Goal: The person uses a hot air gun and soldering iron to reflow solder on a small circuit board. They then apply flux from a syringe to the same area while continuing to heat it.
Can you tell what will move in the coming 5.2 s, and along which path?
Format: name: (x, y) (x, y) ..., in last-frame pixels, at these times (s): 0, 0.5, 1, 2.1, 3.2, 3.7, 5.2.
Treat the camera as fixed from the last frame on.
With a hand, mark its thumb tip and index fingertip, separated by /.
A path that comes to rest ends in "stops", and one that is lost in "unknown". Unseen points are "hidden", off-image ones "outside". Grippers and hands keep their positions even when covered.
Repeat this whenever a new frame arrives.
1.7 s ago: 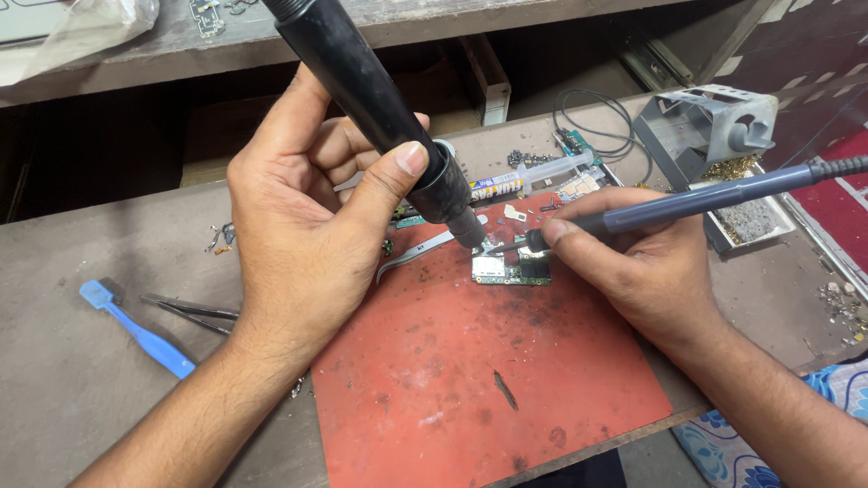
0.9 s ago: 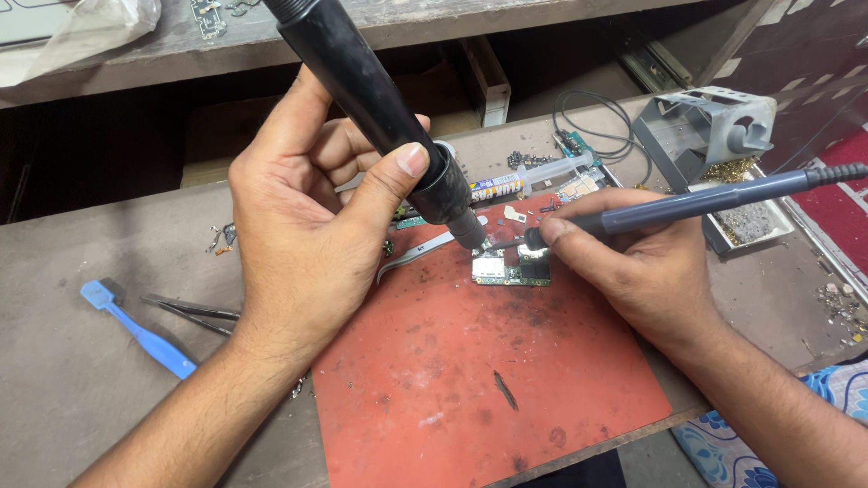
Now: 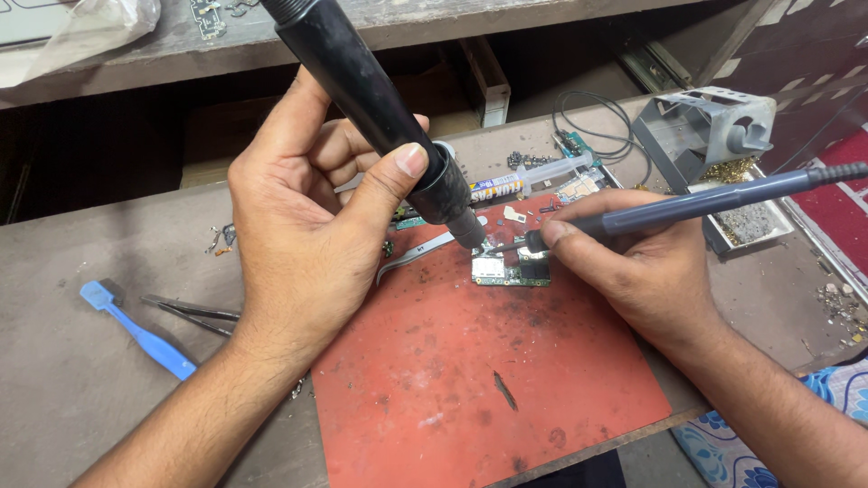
left hand: (414, 150)/(356, 33) (414, 149)/(355, 36) (413, 151)/(354, 35) (414, 152)/(354, 36) (409, 160)/(355, 51) (413, 150)/(355, 44) (415, 154)/(357, 35)

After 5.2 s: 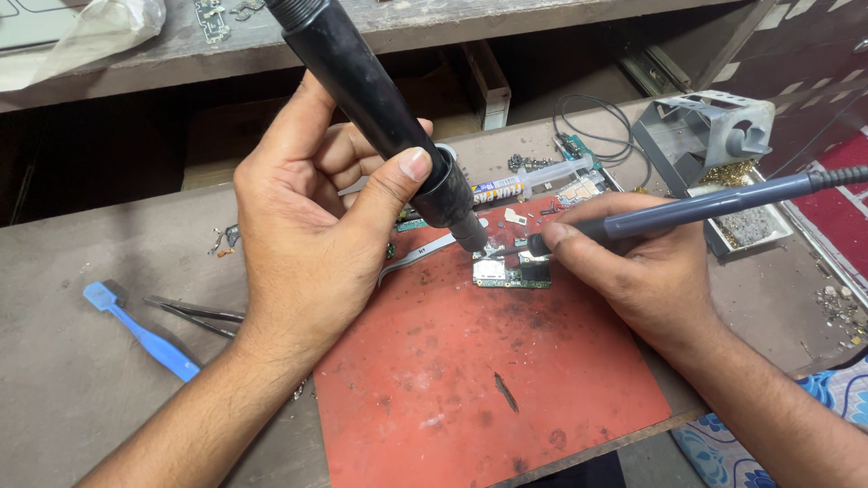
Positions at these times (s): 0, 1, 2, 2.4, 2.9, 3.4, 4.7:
black hot air gun: (372, 106) (368, 103) (371, 104) (370, 105) (370, 105) (370, 105) (355, 97)
blue-grey soldering iron: (670, 216) (671, 215) (671, 216) (669, 217) (669, 216) (669, 216) (721, 226)
left hand: (418, 156)/(361, 38) (415, 150)/(358, 46) (416, 152)/(355, 37) (418, 155)/(358, 40) (419, 155)/(358, 38) (417, 153)/(356, 38) (410, 152)/(335, 39)
right hand: (555, 233)/(556, 232) (557, 233)/(559, 232) (556, 234)/(556, 234) (556, 233)/(556, 232) (555, 234)/(554, 234) (556, 233)/(555, 232) (605, 204)/(593, 208)

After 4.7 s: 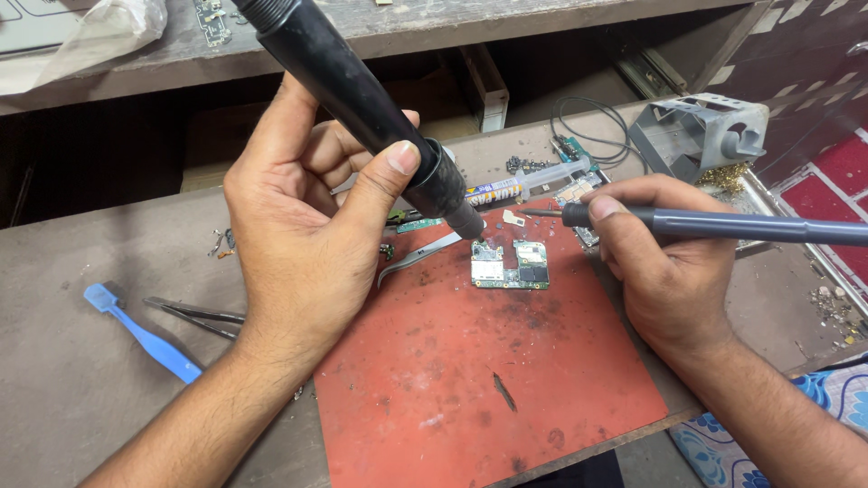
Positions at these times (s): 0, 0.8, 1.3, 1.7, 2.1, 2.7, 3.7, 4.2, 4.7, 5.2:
blue-grey soldering iron: (719, 226) (675, 231) stops
left hand: (408, 154)/(332, 41) (410, 148)/(336, 33) (415, 152)/(344, 44) (401, 148)/(326, 32) (406, 159)/(338, 47) (413, 158)/(347, 51) (418, 159)/(357, 57) (422, 157)/(368, 60) (419, 159)/(357, 53) (420, 157)/(359, 52)
right hand: (603, 205)/(591, 209) (561, 239)/(557, 238) (555, 239)/(553, 236) (554, 239)/(552, 237) (553, 238)/(552, 236) stops

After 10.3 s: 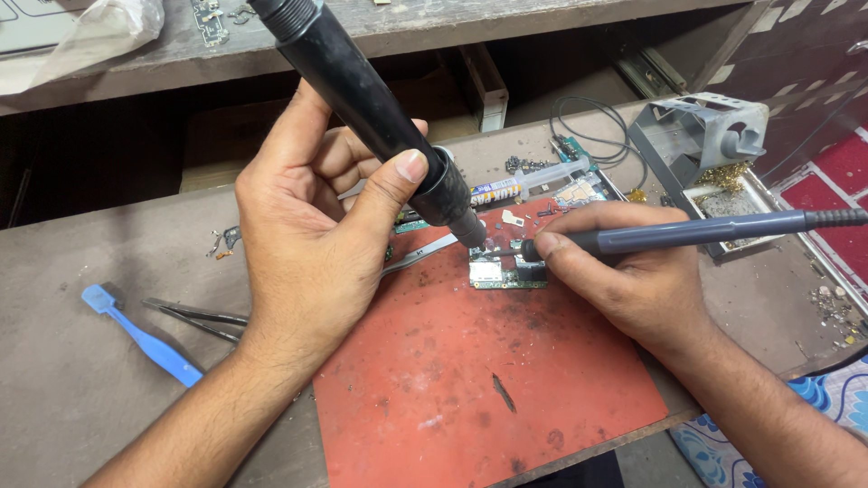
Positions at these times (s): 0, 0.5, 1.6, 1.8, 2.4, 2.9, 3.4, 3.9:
black hot air gun: (362, 106) (367, 109) (353, 104) (286, 94) (139, 95) (153, 65) (141, 72) (128, 63)
blue-grey soldering iron: (666, 235) (670, 234) (693, 238) (681, 209) (748, 82) (728, 86) (628, 115) (663, 125)
left hand: (417, 157)/(361, 50) (413, 165)/(358, 59) (408, 159)/(349, 52) (341, 145)/(258, 24) (207, 135)/(77, 10) (217, 110)/outside (203, 116)/outside (225, 124)/outside
right hand: (551, 245)/(546, 240) (550, 242)/(548, 240) (563, 221)/(566, 212) (565, 217)/(563, 201) (641, 95)/(637, 118) (625, 91)/(624, 106) (560, 119)/(564, 117) (599, 168)/(627, 181)

